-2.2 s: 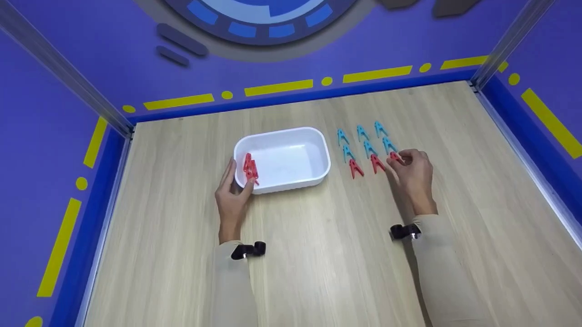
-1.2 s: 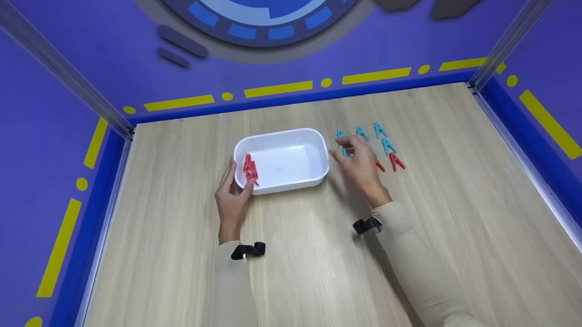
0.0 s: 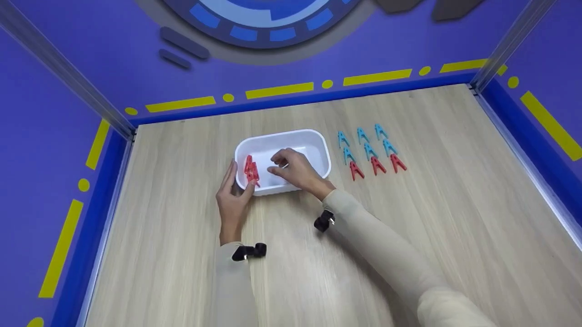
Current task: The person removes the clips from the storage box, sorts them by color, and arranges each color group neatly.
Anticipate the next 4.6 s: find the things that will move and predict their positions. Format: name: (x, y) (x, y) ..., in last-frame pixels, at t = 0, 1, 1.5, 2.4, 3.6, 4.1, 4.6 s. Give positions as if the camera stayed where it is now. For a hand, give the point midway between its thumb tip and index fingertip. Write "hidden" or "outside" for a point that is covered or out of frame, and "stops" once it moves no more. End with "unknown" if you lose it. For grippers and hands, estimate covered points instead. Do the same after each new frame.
red clothespin: (255, 170) (255, 170) (253, 170) (256, 162) (307, 152) (326, 160) (342, 170)
right hand: (275, 169) (262, 172) (260, 177) (263, 170) (311, 161) (331, 169) (348, 178)

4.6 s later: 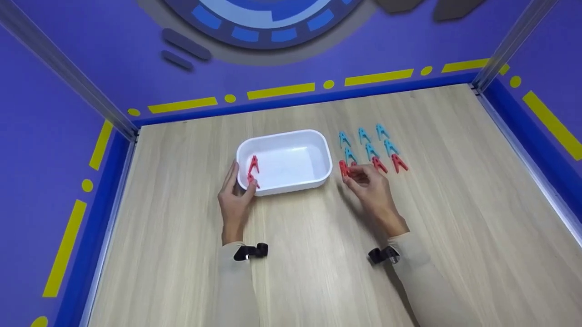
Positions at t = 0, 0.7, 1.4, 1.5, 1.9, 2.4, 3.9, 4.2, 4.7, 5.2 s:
red clothespin: (344, 170) (358, 179) (362, 183) stops
right hand: (349, 179) (361, 189) (367, 192) stops

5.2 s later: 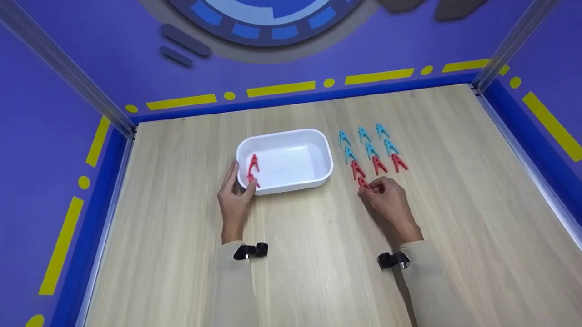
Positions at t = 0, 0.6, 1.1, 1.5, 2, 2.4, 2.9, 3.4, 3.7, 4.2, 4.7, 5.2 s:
red clothespin: (253, 180) (253, 180) (253, 180) (253, 180) (253, 180) (253, 180) (253, 180) (252, 178) (261, 177) (265, 174) (264, 170) (269, 169)
right hand: (369, 192) (350, 166) (312, 164) (288, 170) (268, 177) (261, 181) (261, 184) (262, 182) (270, 177) (274, 180) (274, 175) (278, 176)

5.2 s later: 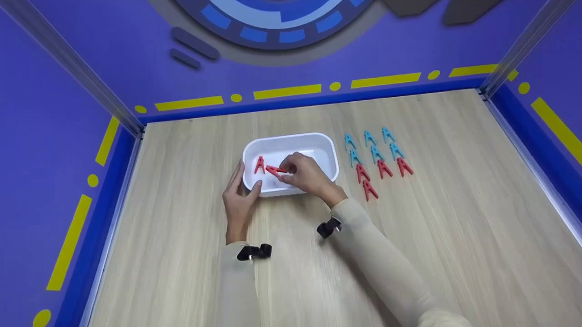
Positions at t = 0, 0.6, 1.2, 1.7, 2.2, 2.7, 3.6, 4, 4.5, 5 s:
red clothespin: (274, 171) (286, 173) (311, 172) (332, 172) (352, 172) (371, 175) (391, 185) stops
right hand: (283, 178) (296, 182) (320, 181) (340, 182) (359, 182) (379, 186) (397, 194) stops

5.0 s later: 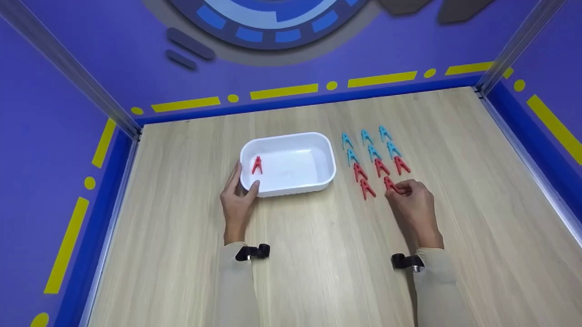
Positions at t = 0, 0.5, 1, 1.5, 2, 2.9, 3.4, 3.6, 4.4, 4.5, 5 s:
right hand: (395, 193) (392, 185) (363, 173) (333, 168) (305, 169) (273, 165) (268, 170) (266, 171) (270, 171) (270, 171) (274, 173)

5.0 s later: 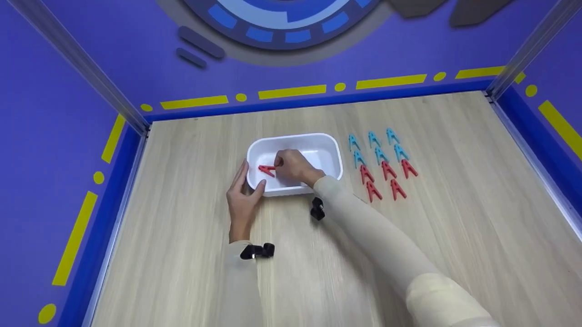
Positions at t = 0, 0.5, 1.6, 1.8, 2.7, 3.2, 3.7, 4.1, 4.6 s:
red clothespin: (266, 170) (265, 170) (296, 160) (305, 163) (370, 162) (401, 171) (413, 178) (416, 183) (417, 184)
right hand: (281, 172) (275, 176) (306, 169) (315, 172) (377, 173) (408, 182) (420, 189) (423, 193) (423, 193)

